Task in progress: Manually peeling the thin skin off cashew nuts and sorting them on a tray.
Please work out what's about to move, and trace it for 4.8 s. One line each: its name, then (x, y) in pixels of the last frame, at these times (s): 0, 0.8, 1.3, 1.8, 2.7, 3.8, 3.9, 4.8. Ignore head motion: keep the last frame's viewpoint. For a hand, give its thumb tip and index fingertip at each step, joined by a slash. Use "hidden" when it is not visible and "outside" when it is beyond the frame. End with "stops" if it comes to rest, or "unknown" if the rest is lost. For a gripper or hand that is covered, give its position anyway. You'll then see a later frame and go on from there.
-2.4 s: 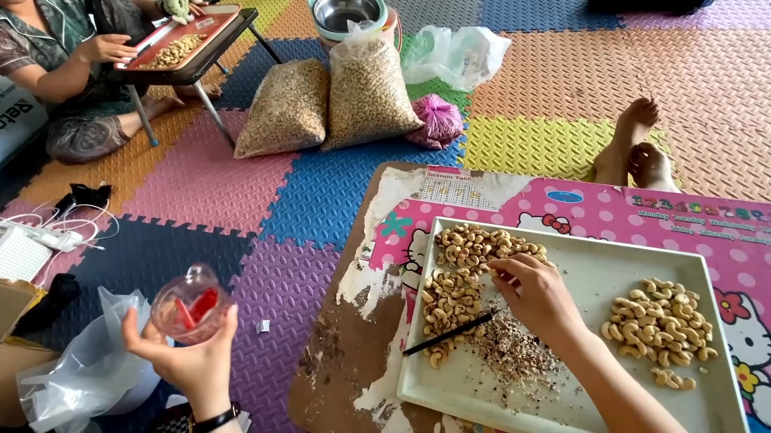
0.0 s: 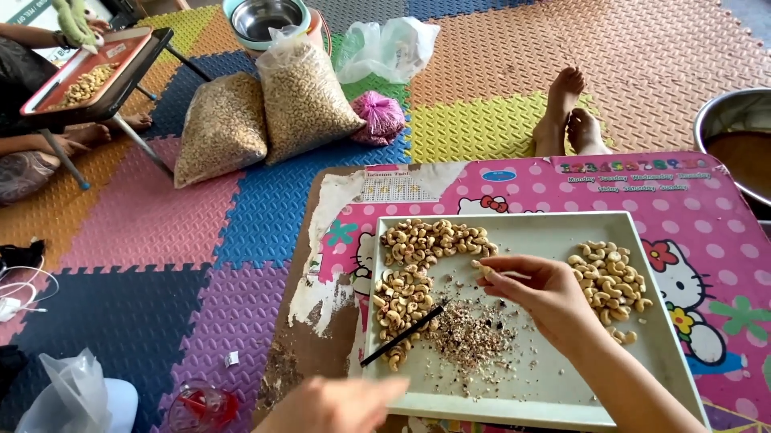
thin black peeling knife: (402, 336) (437, 300) (460, 309) (465, 315) (419, 334) (417, 329) (418, 330) (465, 316)
cashew nut: (485, 271) (488, 302) (485, 302) (477, 304) (478, 304) (478, 308) stops
left hand: (393, 381)/(409, 355) (427, 315)/(425, 289) (455, 315)/(465, 290) (458, 327)/(471, 288) (447, 329)/(472, 291) (449, 329)/(473, 294) (448, 329)/(474, 297) (453, 332)/(472, 303)
right hand: (497, 282)/(487, 262) (501, 311)/(481, 289) (496, 312)/(482, 297) (486, 318)/(476, 302) (484, 319)/(478, 306) (481, 324)/(479, 310) (480, 324)/(478, 309) (483, 326)/(483, 304)

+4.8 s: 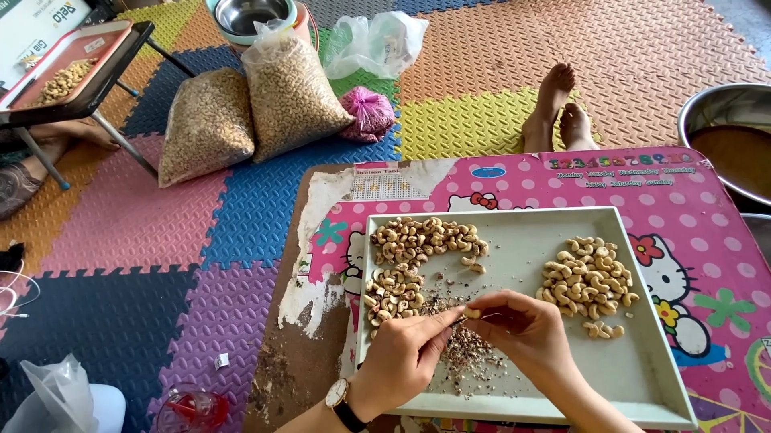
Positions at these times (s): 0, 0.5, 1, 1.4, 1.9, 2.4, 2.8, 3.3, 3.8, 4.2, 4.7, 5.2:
thin black peeling knife: (455, 321) hidden hidden hidden (441, 314) (403, 338) (406, 339) (407, 337) stops
left hand: (444, 337)/(461, 308) (406, 297)/(414, 263) (397, 294)/(408, 259) (401, 298)/(410, 261) (431, 329)/(449, 285) (431, 334)/(453, 292) (432, 336)/(458, 298) stops
right hand: (473, 330)/(473, 308) (544, 291)/(547, 279) (465, 259)/(461, 245) (451, 259)/(446, 253) (469, 303)/(458, 287) (472, 317)/(464, 296) (473, 319)/(467, 301) (473, 319)/(467, 302) (473, 319)/(469, 304) stops

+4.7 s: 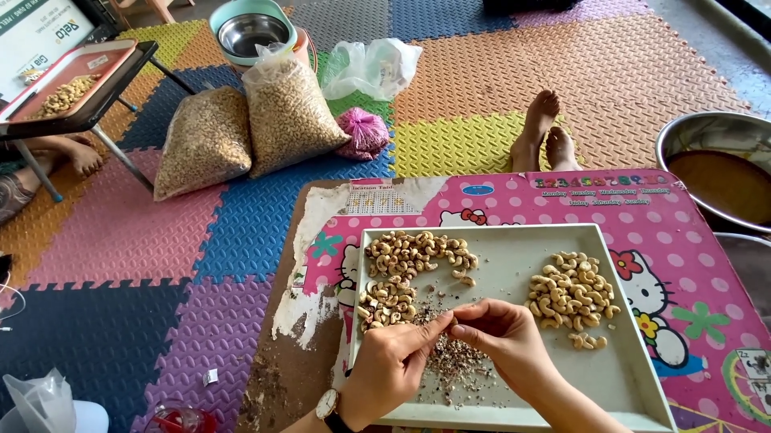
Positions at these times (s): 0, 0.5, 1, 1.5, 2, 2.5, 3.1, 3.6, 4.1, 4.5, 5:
thin black peeling knife: (400, 344) (400, 344) (412, 337) (407, 326) (412, 326) (398, 342) (395, 342) (396, 342) (397, 341) (397, 341) hidden
cashew nut: hidden hidden hidden hidden (470, 282) (454, 316) (454, 315) (454, 318) stops
left hand: (426, 347)/(452, 313) (422, 345)/(449, 311) (427, 335)/(437, 312) (424, 328)/(425, 318) (423, 332)/(430, 315) (427, 338)/(445, 306) (424, 340)/(446, 309) (422, 338)/(446, 309) (425, 340)/(449, 315) stops
right hand: (460, 333)/(458, 319) (460, 332)/(458, 319) (456, 335)/(452, 316) (554, 289)/(548, 278) (468, 290)/(469, 283) (459, 325)/(455, 307) (460, 323)/(456, 308) (462, 322)/(456, 308) (461, 319)/(456, 307) (462, 322)/(456, 308) (460, 326)/(453, 312)

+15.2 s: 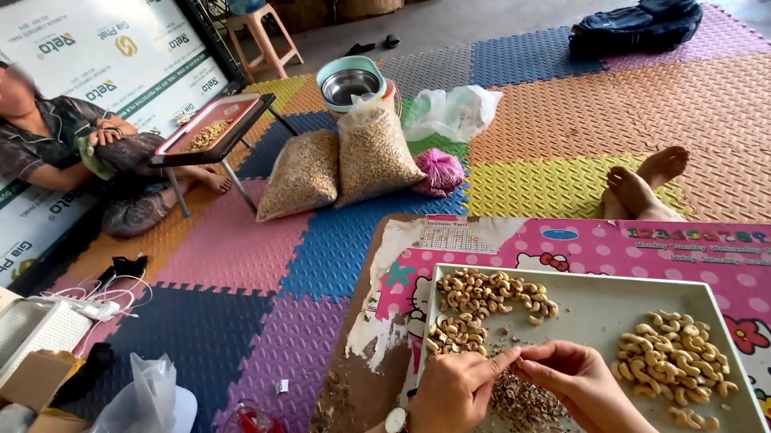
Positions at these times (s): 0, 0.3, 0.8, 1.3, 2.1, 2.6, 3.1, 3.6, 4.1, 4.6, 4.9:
right hand: (534, 370)/(528, 359) (526, 368)/(512, 346) (521, 366)/(514, 338) (521, 371)/(516, 336) (523, 371)/(517, 333) (521, 371)/(518, 337) (521, 375)/(516, 336) (524, 371)/(520, 326) stops

